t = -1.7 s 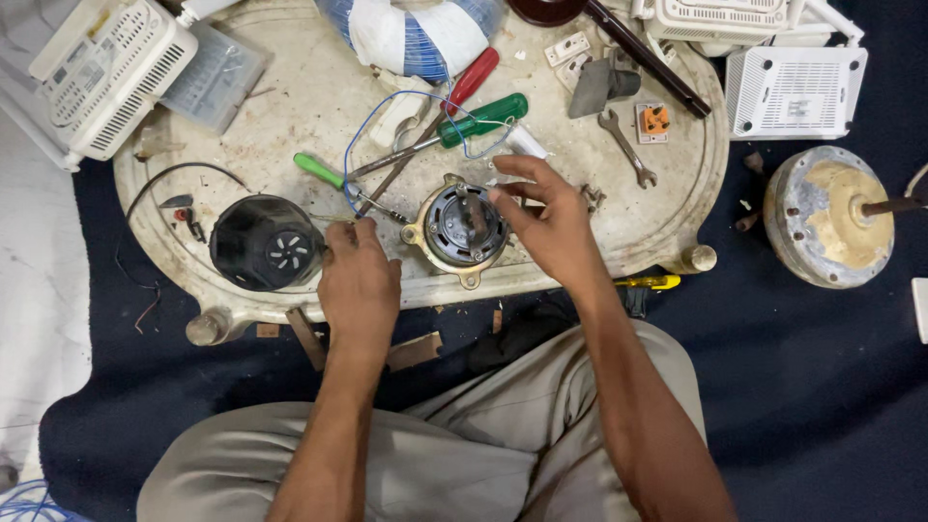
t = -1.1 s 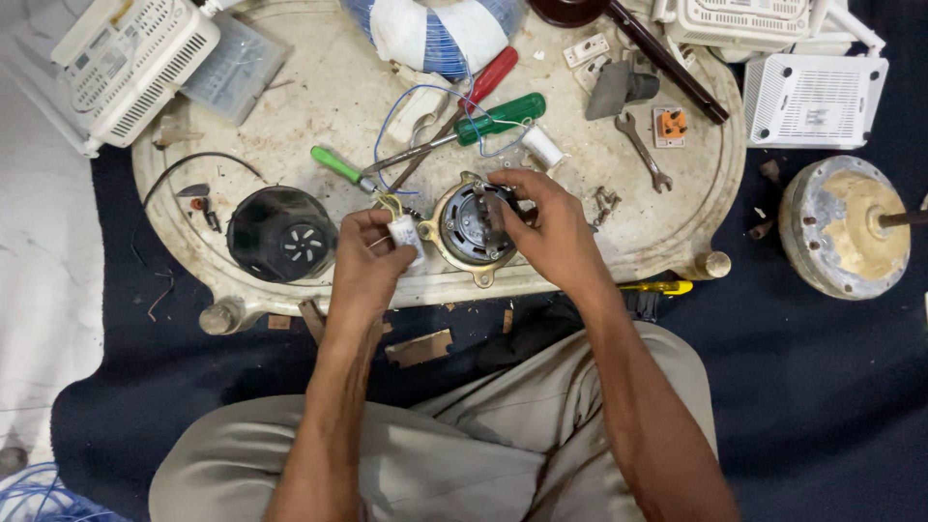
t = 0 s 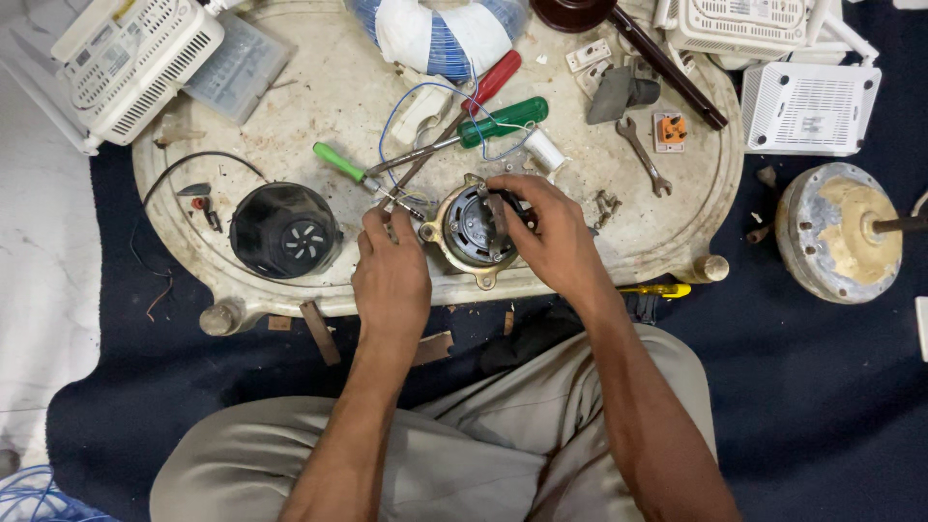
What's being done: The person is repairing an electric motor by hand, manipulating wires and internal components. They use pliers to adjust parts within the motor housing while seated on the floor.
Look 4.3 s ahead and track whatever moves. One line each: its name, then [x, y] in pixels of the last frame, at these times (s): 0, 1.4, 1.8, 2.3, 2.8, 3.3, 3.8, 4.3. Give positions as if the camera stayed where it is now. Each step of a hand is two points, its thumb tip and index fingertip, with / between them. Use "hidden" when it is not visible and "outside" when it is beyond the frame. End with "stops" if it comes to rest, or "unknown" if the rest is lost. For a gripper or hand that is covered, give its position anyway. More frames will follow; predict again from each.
black plastic motor cover: [284, 231] [322, 160] [426, 159] [292, 188] [269, 178] stops
white cylindrical capacitor: [392, 231] hidden hidden hidden hidden [410, 249] [393, 237] [349, 239]
left hand: [406, 249]/[397, 215] [399, 243]/[373, 198] [462, 258]/[449, 214] [373, 242]/[341, 208] [438, 237]/[437, 221] [413, 267]/[394, 237] [379, 248]/[372, 224] [347, 257]/[333, 229]
right hand: [502, 206]/[495, 182] [501, 207]/[500, 155] [508, 208]/[490, 157] [504, 214]/[476, 182] stops

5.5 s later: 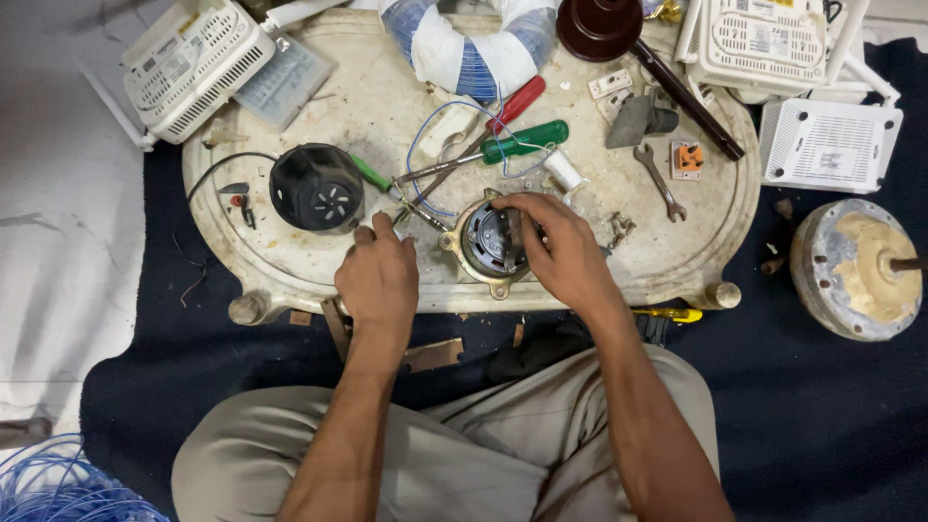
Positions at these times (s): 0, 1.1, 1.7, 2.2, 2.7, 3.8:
white cylindrical capacitor: [368, 226] [393, 230] [392, 226] [387, 221] [365, 231] [368, 228]
small electric motor with brass-coloured flange: [494, 241] [501, 236] [499, 232] [492, 228] stops
left hand: [409, 243]/[383, 227] [420, 244]/[369, 231] [427, 247]/[367, 224] [425, 242]/[367, 221] [420, 238]/[364, 213] [427, 234]/[362, 204]
right hand: [525, 222]/[503, 200] [524, 215]/[506, 195] [524, 216]/[506, 191] [523, 213]/[501, 186] stops

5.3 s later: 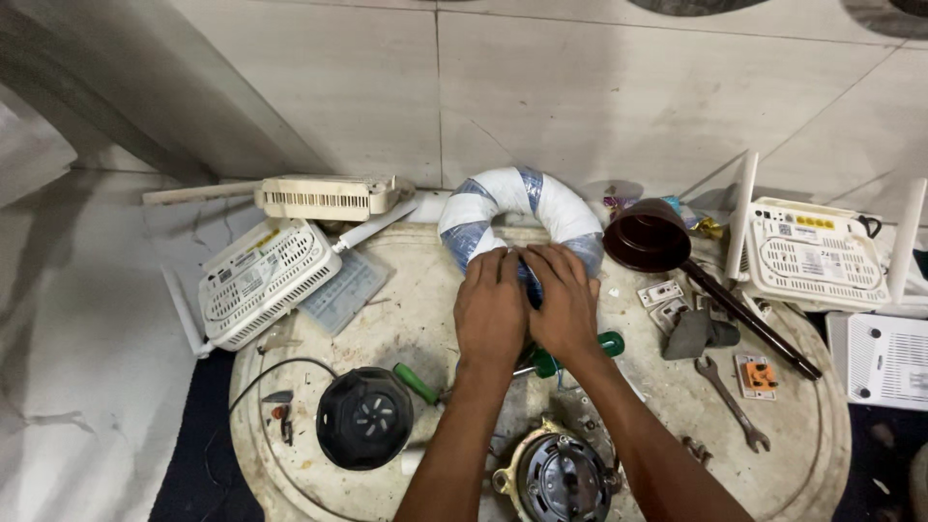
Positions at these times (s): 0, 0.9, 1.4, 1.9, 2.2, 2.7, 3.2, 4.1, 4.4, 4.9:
small electric motor with brass-coloured flange: [561, 479] [561, 479] [561, 479] [571, 457] [565, 459] [569, 453] [568, 460] [560, 463] [549, 451] [549, 451]
red-handled pliers: hidden [622, 493] [622, 493] [622, 493] [618, 472] [616, 464] [667, 449] [604, 490] [587, 505] [540, 516]
left hand: [518, 279]/[513, 249] [528, 308]/[517, 270] [555, 420]/[551, 380] [570, 512]/[558, 443] [570, 503]/[554, 437] [570, 499]/[552, 432] [555, 497]/[538, 430] [533, 454]/[531, 440] [518, 447]/[518, 432] [522, 470]/[511, 469]
right hand: [519, 292]/[524, 250] [536, 316]/[530, 267] [576, 405]/[605, 345] [596, 469]/[701, 431] [606, 461]/[652, 462] [616, 472]/[607, 471] [663, 467]/[652, 449] outside/[603, 512] outside outside

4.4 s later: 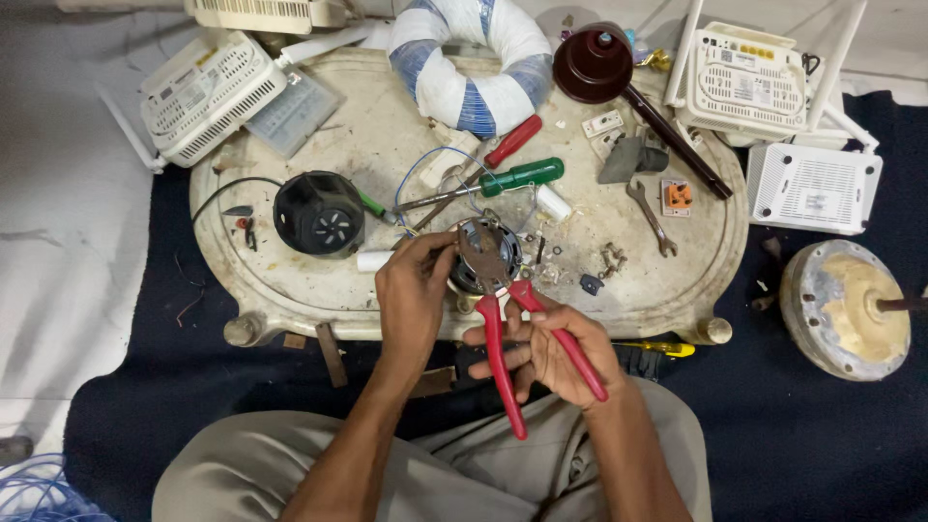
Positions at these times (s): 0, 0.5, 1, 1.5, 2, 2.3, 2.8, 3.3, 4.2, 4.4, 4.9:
small electric motor with brass-coloured flange: [484, 257] [484, 257] [484, 257] [484, 257] [484, 257] [484, 257] [481, 249] [489, 246] [496, 244] stops
red-handled pliers: [503, 294] [463, 304] [452, 312] [450, 311] [447, 312] [450, 312] [447, 317] [454, 317] [466, 327] [463, 328] [496, 331]
left hand: [450, 249]/[451, 236] [453, 269]/[445, 269] [447, 274]/[442, 267] [464, 285]/[475, 308] [464, 291]/[469, 309] [468, 286]/[476, 307] [469, 297]/[475, 315] [476, 303]/[482, 321] [491, 322]/[494, 343] [486, 322]/[490, 342] [511, 317]/[521, 329]
right hand: [543, 311]/[495, 319] [482, 329]/[448, 317] [450, 329]/[425, 331] [468, 320]/[440, 335] [497, 303]/[474, 321] [486, 267]/[533, 224] [481, 265]/[499, 224] [497, 262]/[503, 219] [518, 247]/[507, 218] [520, 247]/[508, 220] [523, 246]/[518, 218]

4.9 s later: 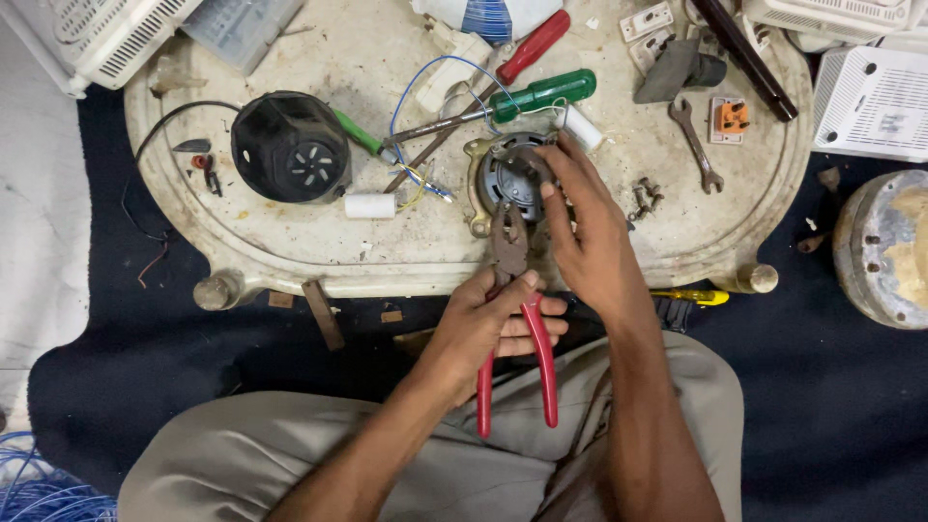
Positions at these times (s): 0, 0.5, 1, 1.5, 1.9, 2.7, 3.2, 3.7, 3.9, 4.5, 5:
red-handled pliers: [513, 294] [512, 287] [497, 295] [496, 299] [512, 291] [489, 290] [482, 303] [479, 313] [460, 279] [460, 225] [459, 220]
left hand: [530, 275]/[539, 282] [519, 258]/[536, 272] [515, 269]/[522, 295] [515, 278]/[519, 295] [524, 266]/[538, 271] [503, 252]/[515, 286] [507, 270]/[507, 307] [506, 285]/[501, 314] [489, 265]/[479, 279] [503, 208]/[483, 196] [488, 214]/[473, 191]
right hand: [549, 185]/[543, 144] [528, 200]/[531, 157] [546, 197]/[542, 157] [550, 194]/[546, 154] [537, 209]/[545, 167] [537, 212]/[544, 166] [550, 199]/[546, 157] [557, 194]/[542, 158] [557, 196]/[542, 151] [520, 219]/[519, 172] [517, 223]/[521, 176]

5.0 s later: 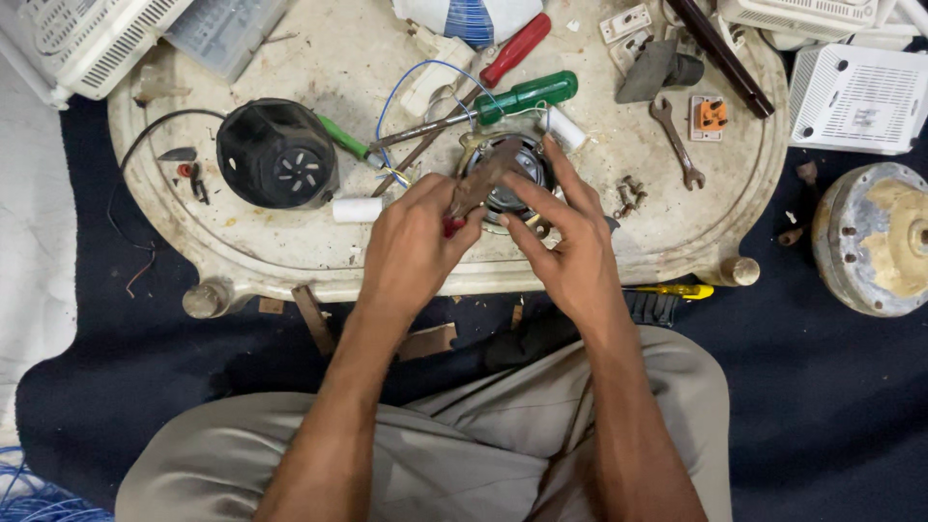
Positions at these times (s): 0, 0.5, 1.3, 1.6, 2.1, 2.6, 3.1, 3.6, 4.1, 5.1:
red-handled pliers: [450, 222] [447, 230] [429, 247] [463, 231] [465, 231] [453, 253] [478, 281] [478, 289] [483, 290] [484, 298]
left hand: [478, 215]/[462, 193] [477, 219]/[464, 196] [481, 238]/[462, 231] [503, 219]/[480, 208] [497, 222]/[479, 197] [505, 247]/[481, 223] [514, 290]/[492, 257] [520, 291]/[497, 260] [522, 282]/[504, 251] [515, 301]/[509, 264]
right hand: [506, 223]/[509, 177] [505, 224]/[515, 183] [505, 234]/[505, 168] [507, 227]/[514, 155] [503, 231]/[536, 142] [502, 239]/[529, 144] [505, 228]/[541, 138] [504, 230]/[532, 141] [506, 229]/[536, 140] [513, 241]/[523, 144]

